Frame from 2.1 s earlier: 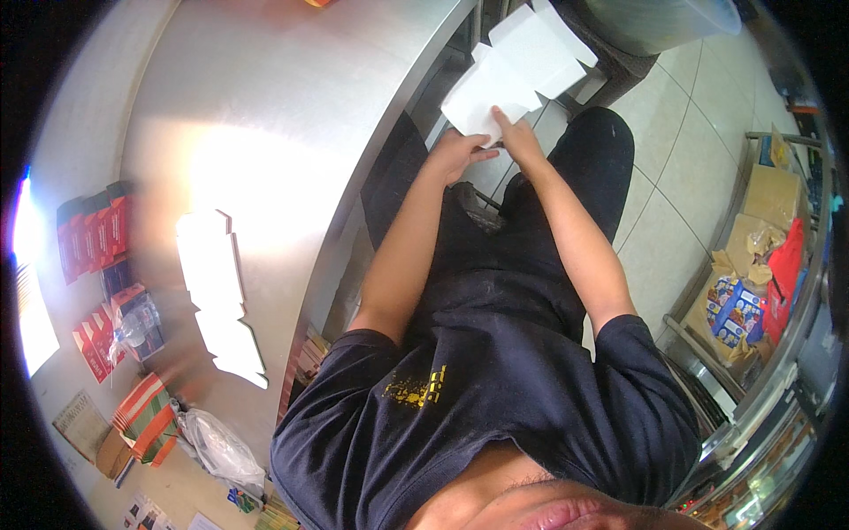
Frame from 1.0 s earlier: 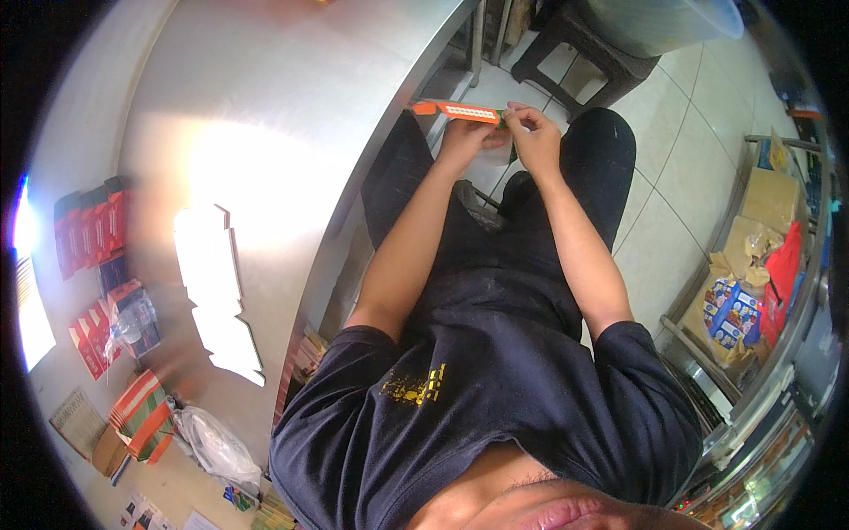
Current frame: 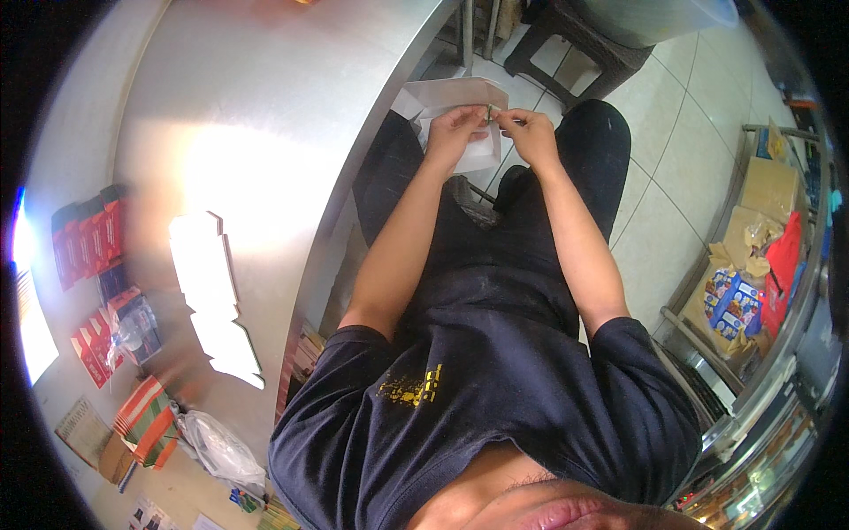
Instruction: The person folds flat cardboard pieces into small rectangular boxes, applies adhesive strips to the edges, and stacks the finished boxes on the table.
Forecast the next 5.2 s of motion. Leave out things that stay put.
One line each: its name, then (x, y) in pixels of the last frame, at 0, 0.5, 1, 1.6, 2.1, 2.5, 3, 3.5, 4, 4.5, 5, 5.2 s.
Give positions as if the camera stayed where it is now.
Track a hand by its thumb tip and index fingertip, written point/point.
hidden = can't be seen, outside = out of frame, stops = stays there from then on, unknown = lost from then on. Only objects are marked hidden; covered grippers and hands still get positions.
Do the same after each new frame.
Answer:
orange, green and yellow cardboard box: (458, 119) (478, 121) (503, 91) (509, 112) (510, 119) (509, 118) (494, 111) (478, 144) (478, 149) (475, 142) (476, 131) (480, 131)
left hand: (480, 115)/(483, 110) (481, 114)/(477, 111) (447, 104)/(450, 97) (476, 111)/(473, 101) (473, 107)/(472, 100) (487, 119)/(476, 106) (472, 116)/(459, 116) (475, 103)/(448, 86) (474, 102)/(477, 101) (477, 105)/(479, 102) (490, 101)/(489, 93) (493, 91)/(495, 85)
right hand: (494, 116)/(497, 118) (498, 111)/(507, 113) (518, 106)/(529, 112) (490, 115)/(489, 110) (489, 110)/(483, 106) (485, 121)/(483, 118) (506, 98)/(528, 84) (497, 107)/(494, 89) (496, 101)/(498, 100) (491, 104)/(491, 102) (495, 97)/(502, 97) (509, 91)/(513, 92)

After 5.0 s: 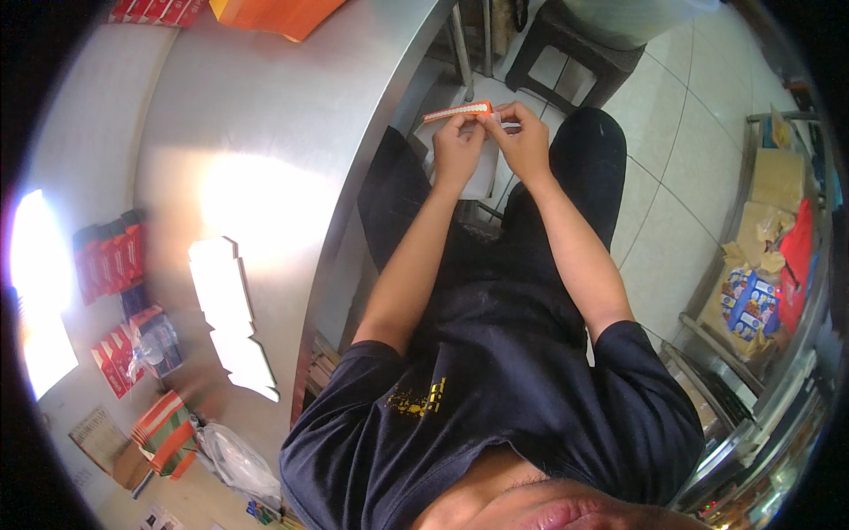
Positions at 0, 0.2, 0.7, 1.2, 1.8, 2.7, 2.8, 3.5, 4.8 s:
orange, green and yellow cardboard box: (472, 151) (476, 150) (472, 157) (486, 152) (493, 158) (489, 160) (489, 158) (481, 174) (470, 132)
left hand: (483, 120)/(483, 112) (485, 110)/(487, 103) (430, 120)/(423, 112) (456, 122)/(455, 115) (462, 122)/(460, 114) (474, 134)/(458, 131) (473, 134)/(458, 131) (441, 136)/(420, 111) (489, 146)/(459, 110)
right hand: (487, 116)/(494, 115) (499, 109)/(504, 109) (505, 111)/(514, 115) (481, 119)/(482, 119) (479, 123)/(473, 123) (472, 134)/(465, 132) (472, 134)/(465, 131) (501, 112)/(498, 100) (488, 149)/(488, 135)

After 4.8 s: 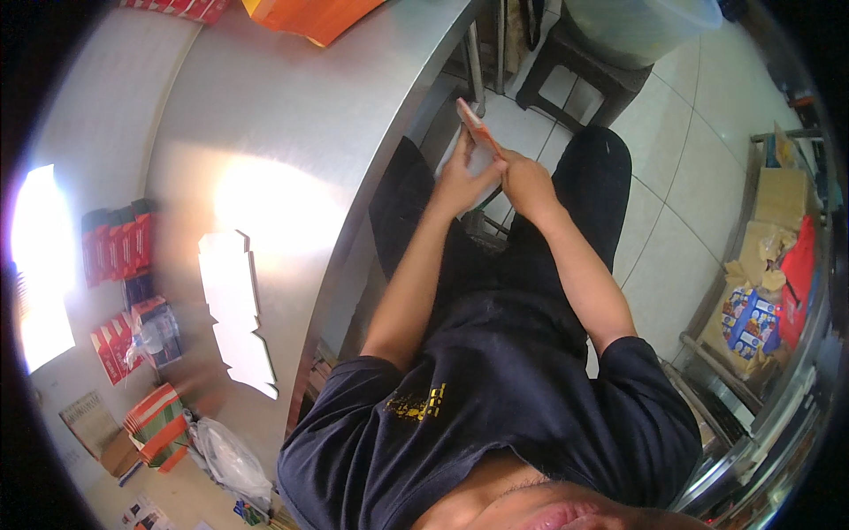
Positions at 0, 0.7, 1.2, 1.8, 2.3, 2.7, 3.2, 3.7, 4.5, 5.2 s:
orange, green and yellow cardboard box: (480, 146) (531, 193) (365, 115) outside outside outside outside outside stops
stack of flat white box blanks: (235, 313) (235, 313) (235, 313) (235, 313) (235, 313) (235, 313) (235, 313) (235, 313) (280, 254) (258, 172)
left hand: (498, 160)/(471, 124) (538, 185)/(517, 105) (421, 136)/(273, 75) outside outside outside outside outside (284, 294)/(219, 263) (204, 254)/(180, 249)
right hand: (497, 163)/(497, 149) (545, 177)/(548, 163) (506, 134)/(496, 96) (480, 150)/(483, 145) (457, 168)/(462, 158) (447, 179)/(454, 167) (451, 179)/(457, 164) (468, 180)/(472, 165) (436, 200)/(442, 197) (351, 95)/(355, 79)

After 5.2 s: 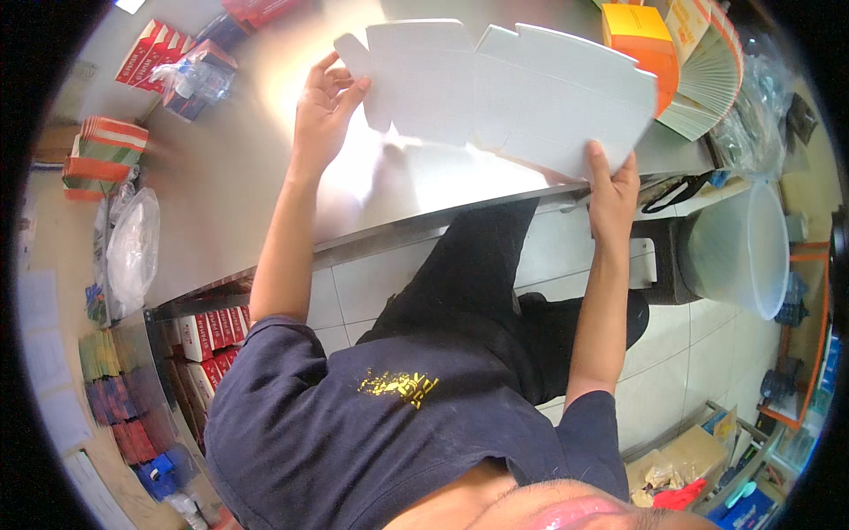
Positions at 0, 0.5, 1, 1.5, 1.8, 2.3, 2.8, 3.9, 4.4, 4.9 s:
stack of flat white box blanks: (494, 98) (480, 103) (468, 106) (472, 109) (470, 109) (476, 117) stops
white box blank with orange and green print: hidden hidden hidden hidden hidden (468, 105) (457, 59) (596, 309) (559, 351) (555, 343)
left hand: (363, 81)/(340, 52) (370, 94)/(356, 71) (379, 93)/(358, 79) (380, 99)/(359, 82) (377, 96)/(359, 83) (380, 96)/(358, 80) (343, 73)/(322, 54) (561, 252)/(563, 249) (572, 296)/(570, 295) (566, 286)/(567, 285)
right hand: (593, 143)/(595, 133) (577, 145)/(603, 126) (557, 114)/(580, 94) (557, 117)/(578, 99) (558, 115)/(579, 98) (559, 117)/(580, 99) (583, 81)/(595, 73) (635, 358)/(638, 345) (567, 408)/(563, 396) (580, 401)/(580, 390)

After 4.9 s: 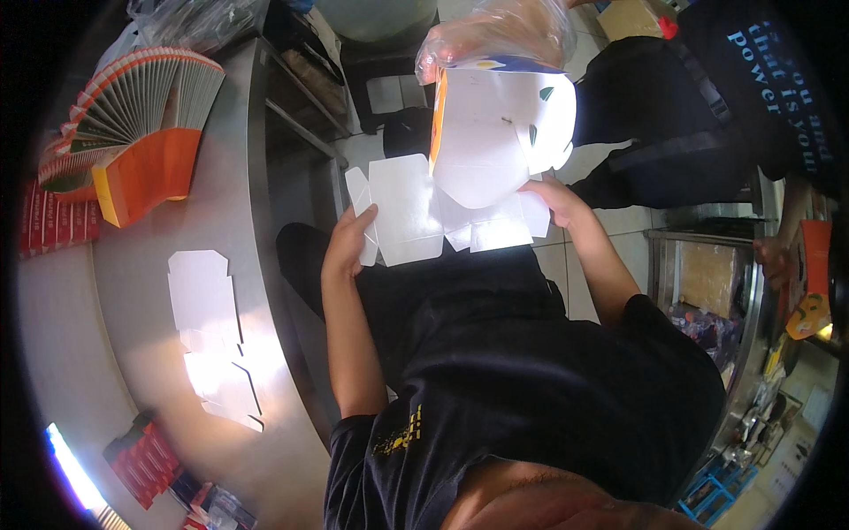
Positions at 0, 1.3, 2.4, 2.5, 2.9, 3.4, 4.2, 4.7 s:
white box blank with orange and green print: (440, 215) (468, 189) (455, 185) (448, 186) (426, 217) (421, 211) (392, 203) (457, 206)
left hand: (374, 206)/(380, 198) (398, 170)/(393, 178) (433, 150)/(404, 144) (411, 156)/(394, 148) (365, 162)/(396, 153) (343, 199)/(372, 165) (338, 204)/(382, 175) (404, 141)/(416, 143)
right hand: (514, 185)/(506, 178) (516, 184)/(507, 179) (470, 169)/(461, 188) (457, 171)/(455, 196) (428, 217)/(422, 215) (412, 225)/(409, 195) (418, 146)/(432, 146) (427, 132)/(418, 118)

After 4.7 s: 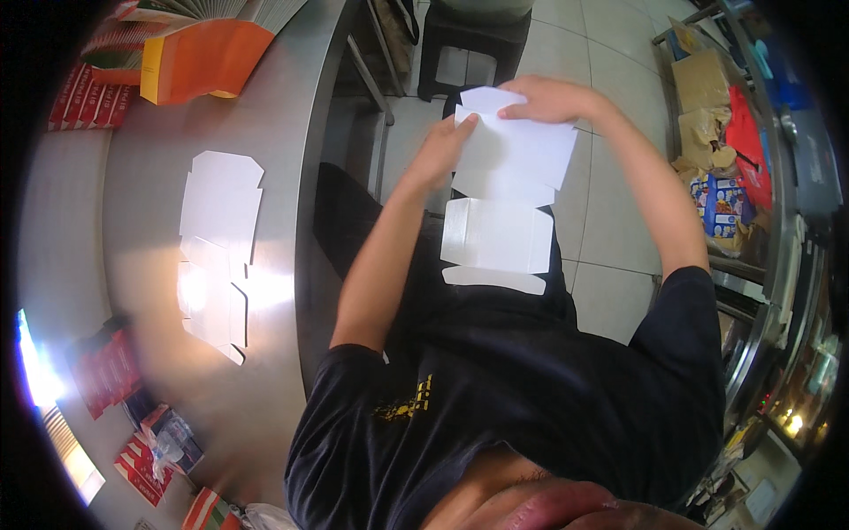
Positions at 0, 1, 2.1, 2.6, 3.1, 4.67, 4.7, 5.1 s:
white box blank with orange and green print: (507, 193) (502, 220) (537, 190) (503, 175) (479, 178) (497, 176) stops
left hand: (475, 116)/(483, 122) (460, 160)/(473, 141) (477, 146)/(472, 143) (456, 104)/(463, 110) (482, 116)/(477, 108) (453, 165)/(450, 150) stops
right hand: (501, 114)/(493, 98) (533, 153)/(513, 139) (483, 143)/(496, 125) (521, 146)/(519, 144) (506, 165)/(516, 150) (479, 161)/(489, 127) (486, 159)/(492, 125) (522, 162)/(531, 160)

